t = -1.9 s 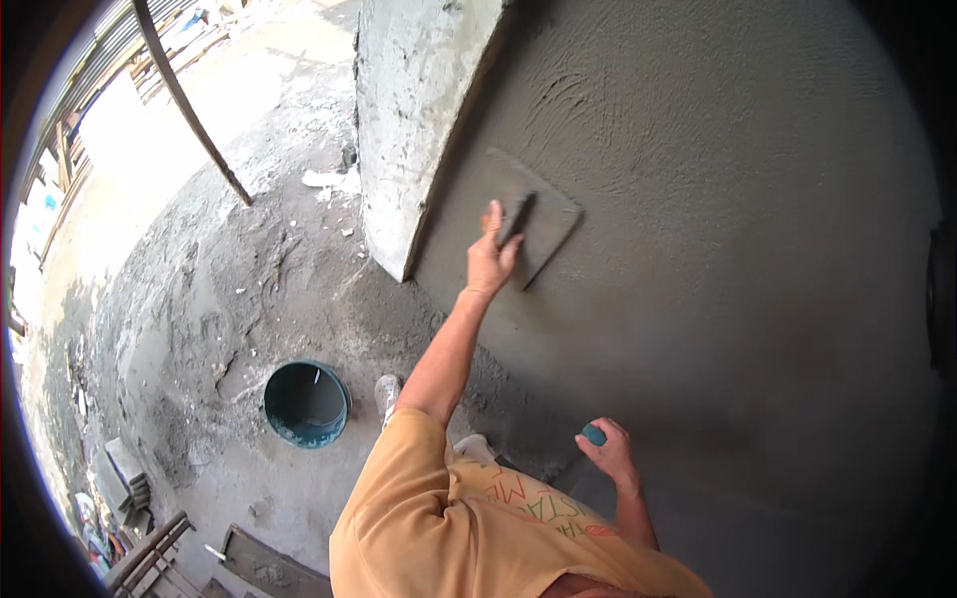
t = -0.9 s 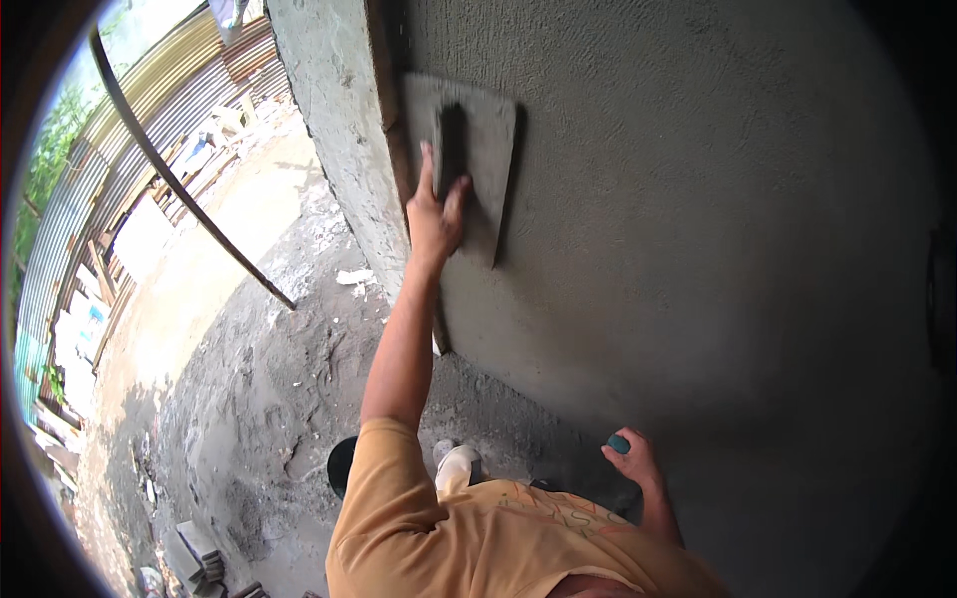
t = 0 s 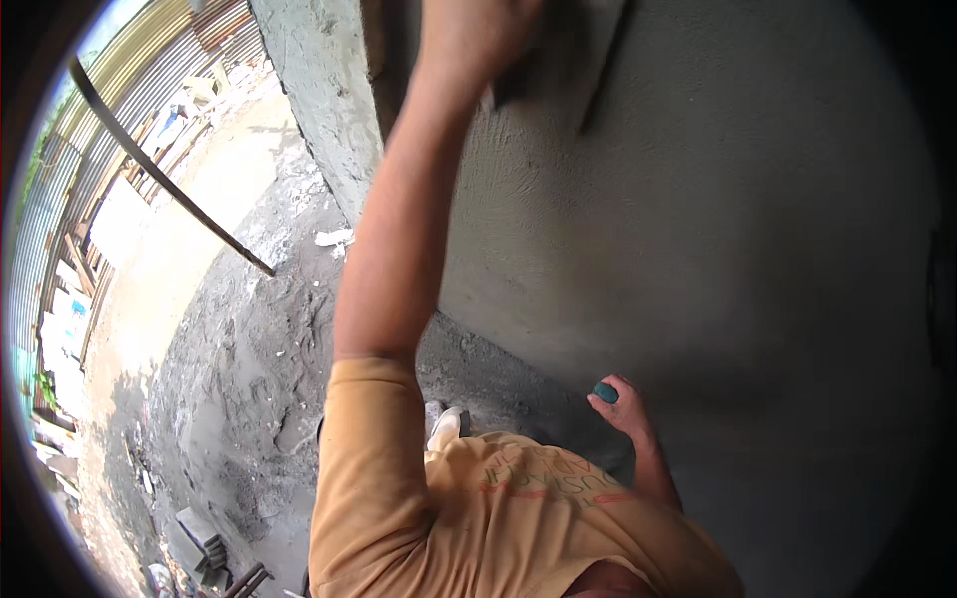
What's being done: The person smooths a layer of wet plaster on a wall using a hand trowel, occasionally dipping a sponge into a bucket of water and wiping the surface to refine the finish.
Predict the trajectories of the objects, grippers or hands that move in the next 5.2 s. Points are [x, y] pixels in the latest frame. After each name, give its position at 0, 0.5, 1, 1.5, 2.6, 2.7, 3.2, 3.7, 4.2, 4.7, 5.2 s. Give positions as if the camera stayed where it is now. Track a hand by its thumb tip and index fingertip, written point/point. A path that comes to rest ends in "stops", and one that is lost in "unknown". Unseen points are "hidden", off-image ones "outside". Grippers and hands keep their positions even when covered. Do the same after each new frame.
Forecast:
rectangular plastering trowel: [541, 37] [470, 61] [668, 28] outside [532, 214] [497, 230] [461, 114] outside [459, 177] outside [437, 169]
blue-green sponge: [606, 393] [593, 401] [591, 396] [590, 389] [579, 386] [581, 399] [593, 410] [603, 412] [597, 419] [601, 390] [577, 396]
left hand: outside [473, 91]/[436, 48] [654, 48]/outside outside [527, 244]/[509, 202] [493, 253]/[475, 219] [461, 137]/[432, 98] unknown
right hand: [593, 396]/[605, 386] [581, 407]/[592, 394] [579, 402]/[591, 390] [577, 397]/[589, 384] [564, 394]/[578, 381] [567, 405]/[580, 394] [580, 415]/[593, 406] [589, 416]/[600, 409] [581, 425]/[594, 415] [585, 395]/[597, 388] [562, 402]/[574, 394]

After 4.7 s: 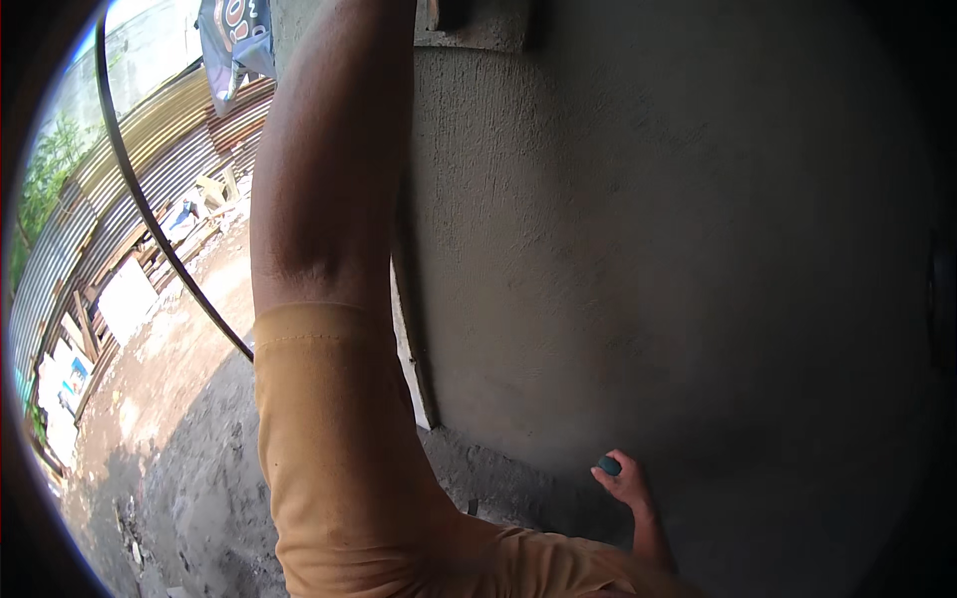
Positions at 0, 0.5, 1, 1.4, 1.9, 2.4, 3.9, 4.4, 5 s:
rectangular plastering trowel: [467, 18] [441, 281] outside [511, 166] [548, 341] hidden [633, 12] [514, 206] [704, 234]
blue-green sponge: [609, 466] [587, 477] [586, 461] [609, 465] [609, 507] [587, 474] [596, 485] [803, 224] [713, 489]
left hand: outside [453, 280]/[419, 251] outside unknown
right hand: [594, 473]/[606, 465] [574, 484]/[584, 476] [571, 466]/[583, 460] [595, 466]/[606, 462] [599, 509]/[610, 498] [576, 481]/[586, 468] [567, 502]/[579, 488] [785, 233]/[790, 227] [731, 480]/[715, 473]

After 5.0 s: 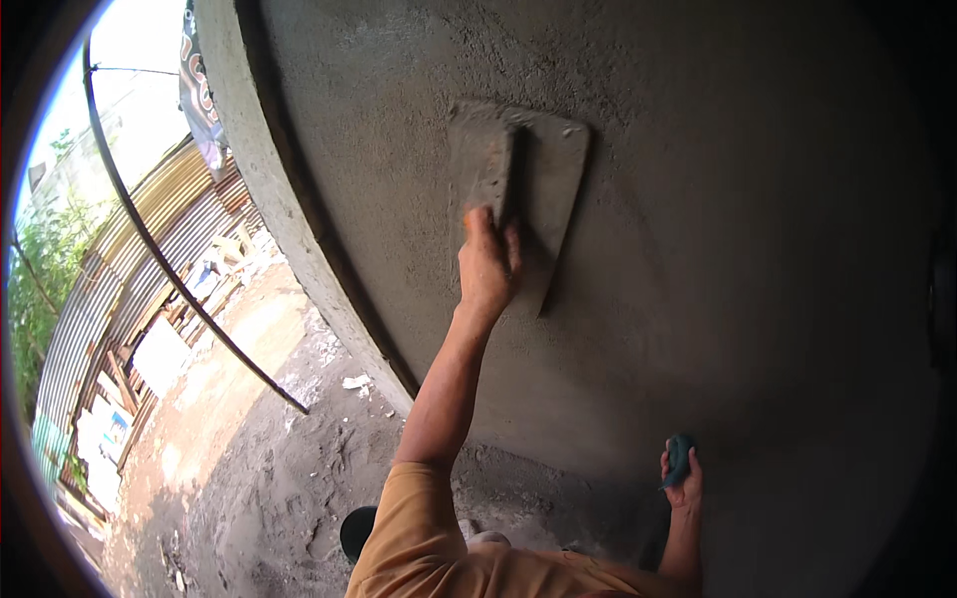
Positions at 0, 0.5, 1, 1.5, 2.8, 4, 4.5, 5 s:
rectangular plastering trowel: [511, 202] [425, 72] [424, 224] [321, 60] [429, 120] [370, 181] [387, 113] [468, 113]
blue-green sponge: [677, 457] [640, 399] [266, 56] [709, 408] [607, 463] [588, 455] [579, 458] [615, 447]
left hand: [499, 217]/[480, 205] [416, 67]/[399, 59] [428, 240]/[413, 229] [296, 19]/[288, 33] [418, 121]/[390, 91] [359, 172]/[339, 154] [365, 99]/[349, 82] [449, 116]/[421, 77]
right hand: [696, 446]/[678, 441] [642, 399]/[652, 370] [241, 82]/[270, 67] [688, 408]/[705, 407] [586, 453]/[601, 443] [567, 452]/[577, 445] [562, 452]/[573, 446] [602, 439]/[614, 430]

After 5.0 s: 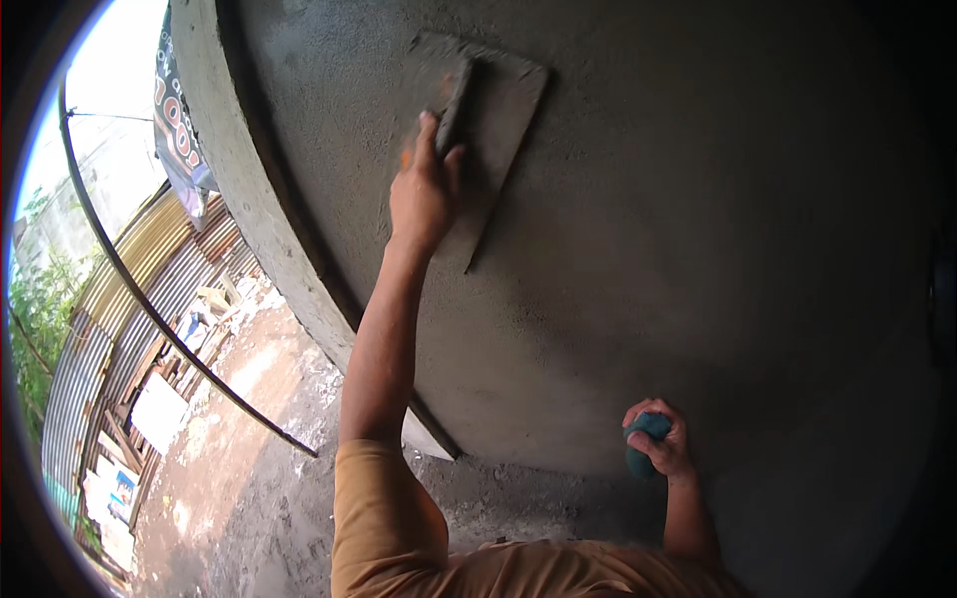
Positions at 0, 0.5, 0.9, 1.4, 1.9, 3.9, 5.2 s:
rectangular plastering trowel: [464, 142] [512, 130] [430, 219] [418, 33] [492, 55] [497, 128] outside
blue-green sponge: [646, 440] [674, 365] [504, 4] [730, 335] [662, 414] [686, 353] [432, 546]
left hand: [446, 146]/[413, 109] [520, 140]/[493, 88] [439, 219]/[402, 193] outside [458, 31]/[428, 14] [508, 101]/[473, 69] outside
right hand: [633, 435]/[642, 424] [666, 356]/[670, 342] outside [710, 312]/[721, 321] [668, 404]/[660, 398] [665, 331]/[676, 337] [423, 549]/[424, 529]

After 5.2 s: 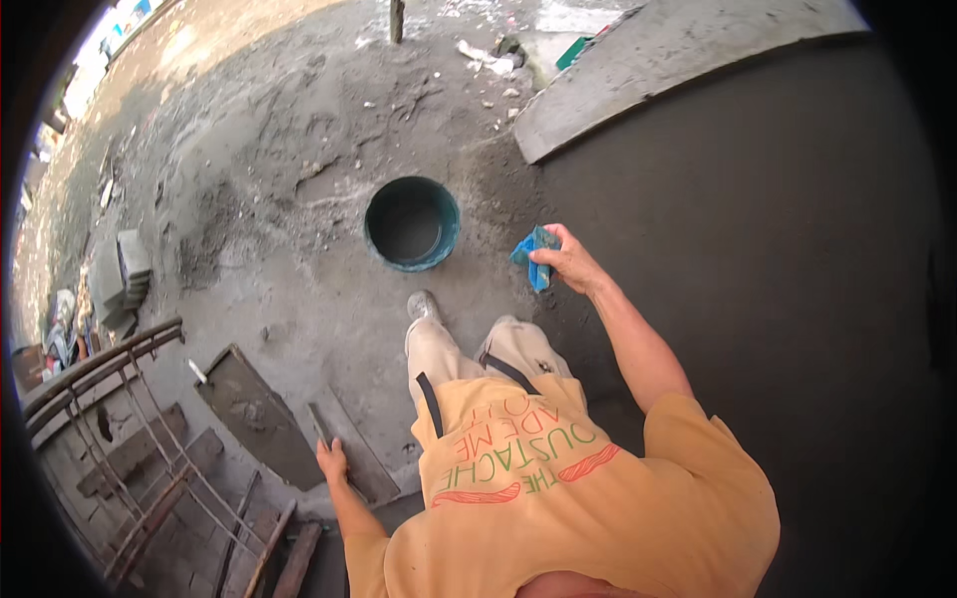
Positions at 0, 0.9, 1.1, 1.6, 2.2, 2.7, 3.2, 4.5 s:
rectangular plastering trowel: [344, 448] [383, 462] [375, 454] [331, 311] [395, 193] [496, 217] [523, 246] [326, 436]
blue-green sponge: [535, 257] [400, 263] [386, 264] [405, 200] [380, 154] [510, 190] [536, 191] hidden
left hand: [340, 441]/[332, 441] [387, 460]/[379, 467] [378, 451]/[370, 458] [334, 304]/[328, 301] [395, 156]/[392, 164] [509, 200]/[504, 203] [529, 228]/[527, 229] [331, 446]/[325, 443]
right hand: [533, 254]/[537, 231] [394, 247]/[388, 232] [383, 273]/[385, 256] [407, 188]/[400, 186] [366, 147]/[369, 148] [502, 174]/[504, 181] [530, 179]/[533, 184] [392, 249]/[396, 228]

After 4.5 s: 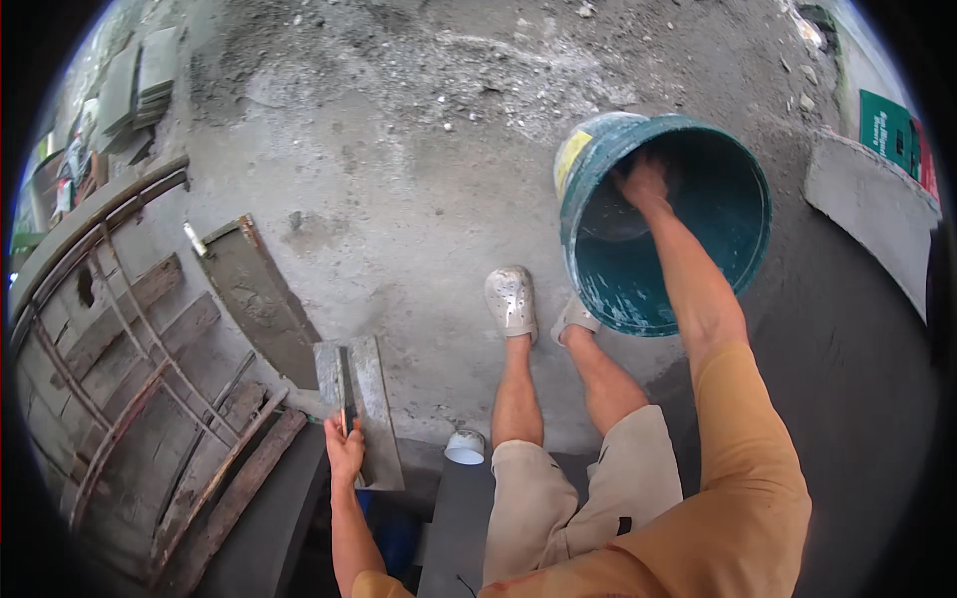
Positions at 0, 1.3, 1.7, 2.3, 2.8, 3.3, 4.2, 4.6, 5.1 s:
left hand: [356, 432]/[349, 422] [298, 480]/[280, 422] [508, 532]/[465, 430] unknown

